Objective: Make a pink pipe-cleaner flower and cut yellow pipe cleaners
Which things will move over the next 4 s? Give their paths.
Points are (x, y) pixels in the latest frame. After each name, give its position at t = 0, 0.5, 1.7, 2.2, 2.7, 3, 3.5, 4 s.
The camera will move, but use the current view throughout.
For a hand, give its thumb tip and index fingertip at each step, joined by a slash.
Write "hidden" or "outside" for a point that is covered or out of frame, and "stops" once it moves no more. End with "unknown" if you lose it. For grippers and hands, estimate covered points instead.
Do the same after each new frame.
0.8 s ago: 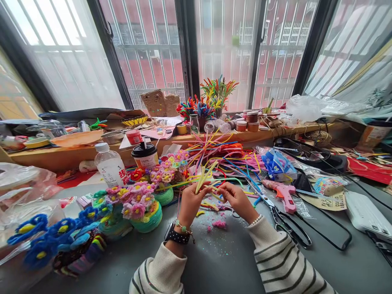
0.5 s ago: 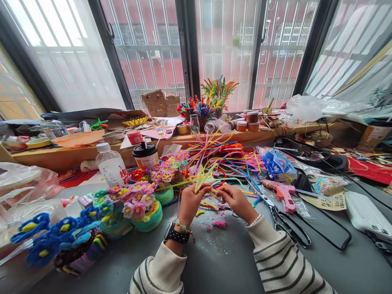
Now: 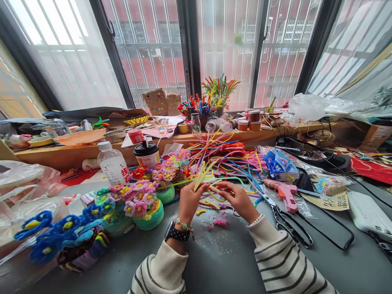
bunch of yellow pipe cleaners: (202, 179) (200, 178) (200, 181) (213, 195) (202, 189) (203, 183) stops
left hand: (208, 185)/(209, 186) (205, 182)/(206, 184) (210, 181)/(221, 193) (224, 198)/(219, 220) (214, 188)/(218, 191) (211, 184)/(213, 188) (211, 186)/(212, 183) (210, 184)/(210, 183)
right hand: (218, 193)/(215, 187) (215, 195)/(213, 190) (214, 194)/(213, 196) (219, 188)/(216, 189) (236, 177)/(236, 176) (234, 178)/(233, 178) (227, 186)/(225, 185) (221, 192)/(216, 190)

